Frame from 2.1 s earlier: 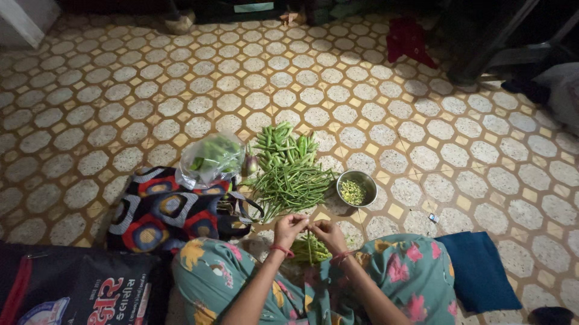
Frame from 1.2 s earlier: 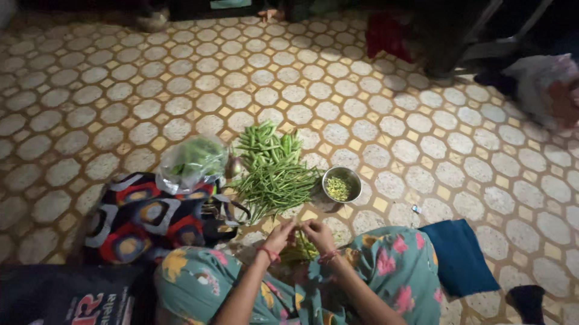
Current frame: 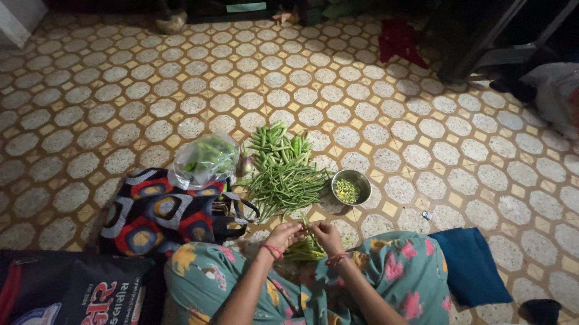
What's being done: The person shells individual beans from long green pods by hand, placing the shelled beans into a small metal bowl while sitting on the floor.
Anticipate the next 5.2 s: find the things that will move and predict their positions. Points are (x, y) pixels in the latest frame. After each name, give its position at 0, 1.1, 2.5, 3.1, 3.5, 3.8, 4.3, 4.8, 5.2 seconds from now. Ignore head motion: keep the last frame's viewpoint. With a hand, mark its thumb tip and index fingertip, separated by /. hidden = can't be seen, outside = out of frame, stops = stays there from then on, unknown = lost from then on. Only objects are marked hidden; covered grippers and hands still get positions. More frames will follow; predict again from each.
long green bean pod: (307, 228) (302, 230) (304, 227) (301, 220) (302, 223) (300, 222) (304, 223) (302, 222) (300, 218)

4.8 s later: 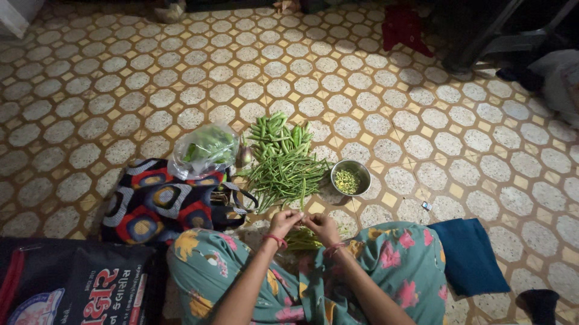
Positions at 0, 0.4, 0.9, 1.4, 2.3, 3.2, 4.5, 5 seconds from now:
long green bean pod: hidden hidden hidden hidden hidden hidden (282, 174) (299, 196)
left hand: (301, 213)/(302, 217) (301, 211)/(303, 215) (305, 216)/(310, 220) (304, 223)/(308, 225) (300, 194)/(330, 188) (274, 231)/(272, 231) (285, 182)/(285, 182) (294, 195)/(290, 196)
right hand: (305, 220)/(307, 223) (308, 218)/(305, 221) (308, 219)/(306, 221) (307, 216)/(309, 216) (341, 198)/(325, 195) (345, 188)/(341, 190) (343, 192)/(338, 193) (312, 209)/(311, 198)

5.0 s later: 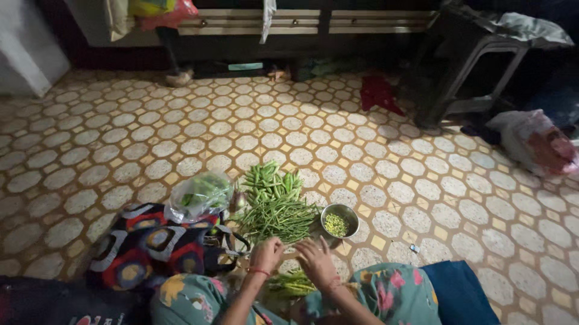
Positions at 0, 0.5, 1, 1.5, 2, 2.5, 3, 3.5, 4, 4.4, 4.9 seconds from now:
long green bean pod: (288, 246) (286, 252) (285, 256) (291, 259) (304, 246) (304, 251) (305, 253) (306, 258) (306, 257) (305, 256) (300, 256)
left hand: (283, 245)/(279, 246) (285, 256)/(286, 256) (285, 253)/(288, 255) (287, 264)/(287, 261) (301, 241)/(299, 239) (303, 242)/(301, 240) (304, 244)/(302, 246) (299, 244)/(299, 248) (298, 244)/(301, 247) (300, 246)/(304, 254) (298, 246)/(298, 252)
right hand: (300, 257)/(299, 246) (288, 257)/(291, 255) (288, 253)/(291, 252) (313, 233)/(308, 230) (309, 242)/(306, 241) (309, 245)/(310, 242) (309, 246)/(309, 245) (305, 249)/(306, 249) (306, 248)/(307, 250) (305, 251)/(306, 251) (303, 252)/(307, 255)

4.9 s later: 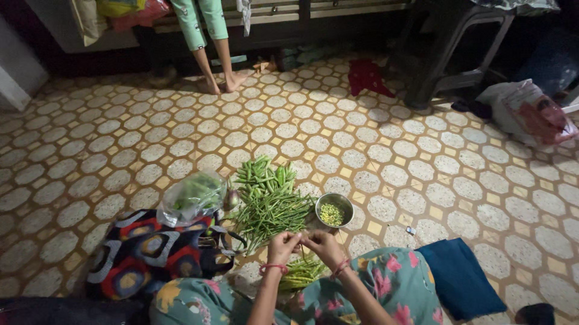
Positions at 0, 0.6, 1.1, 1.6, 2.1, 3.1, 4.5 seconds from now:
long green bean pod: (301, 244) (307, 241) (308, 238) (305, 240) (306, 240) (305, 254) (302, 268)
left hand: (299, 234)/(299, 239) (301, 233)/(303, 234) (307, 234)/(307, 242) (301, 231)/(301, 237) (303, 235)/(302, 239) (302, 252)/(299, 252) (282, 243)/(286, 234)
right hand: (304, 240)/(308, 242) (311, 236)/(309, 239) (312, 236)/(308, 238) (307, 238)/(309, 240) (312, 239)/(311, 243) (307, 251)/(308, 253) (302, 259)/(301, 259)

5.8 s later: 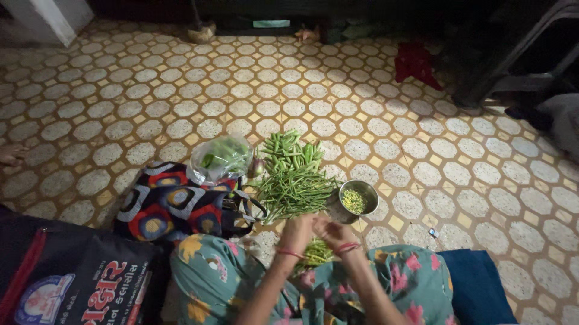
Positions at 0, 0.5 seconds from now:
left hand: (310, 219)/(314, 218) (278, 204)/(281, 198)
right hand: (330, 218)/(324, 214) (318, 185)/(314, 179)

